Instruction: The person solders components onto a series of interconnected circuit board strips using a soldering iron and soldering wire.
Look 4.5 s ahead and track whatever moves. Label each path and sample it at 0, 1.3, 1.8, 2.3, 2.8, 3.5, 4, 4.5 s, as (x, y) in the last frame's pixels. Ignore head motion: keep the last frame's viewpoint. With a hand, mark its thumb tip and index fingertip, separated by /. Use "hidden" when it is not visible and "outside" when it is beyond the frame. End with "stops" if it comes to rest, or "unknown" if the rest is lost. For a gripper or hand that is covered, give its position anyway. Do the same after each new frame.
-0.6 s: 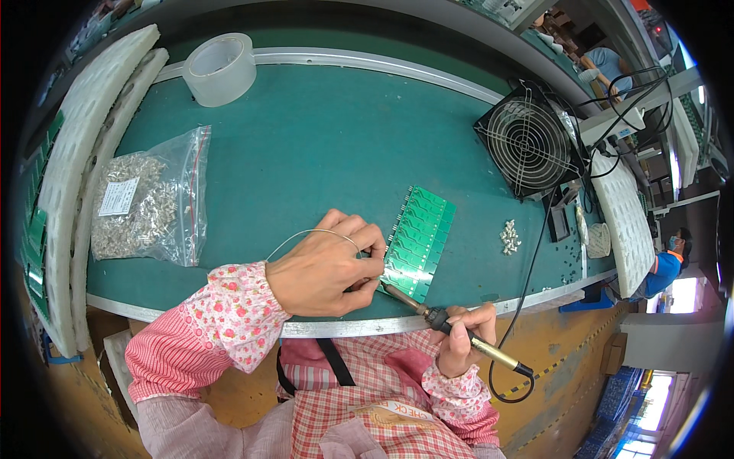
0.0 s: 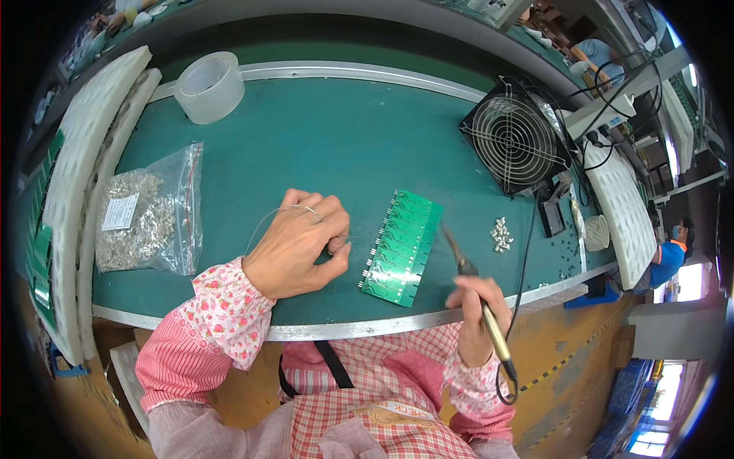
green circuit board panel: (401, 248) (412, 236) (408, 237) (408, 235) (411, 242) (401, 248) (52, 159) (51, 236)
soldering iron: (476, 289) (479, 268) (475, 269) (475, 270) (475, 274) (470, 274) (474, 266) (469, 266)
thin solder wire: (298, 208) (328, 199) (328, 201) (325, 199) (293, 205) hidden hidden hidden
left hand: (338, 247)/(330, 245) (345, 225)/(343, 227) (341, 223)/(340, 233) (340, 223)/(339, 228) (344, 235)/(344, 236) (345, 249)/(343, 253) (55, 217)/(60, 219) (78, 200)/(83, 197)
right hand: (467, 293)/(467, 278) (458, 264)/(472, 258) (453, 266)/(468, 258) (451, 264)/(467, 256) (454, 268)/(469, 260) (454, 264)/(465, 253) (463, 258)/(461, 248) (465, 255)/(466, 246)

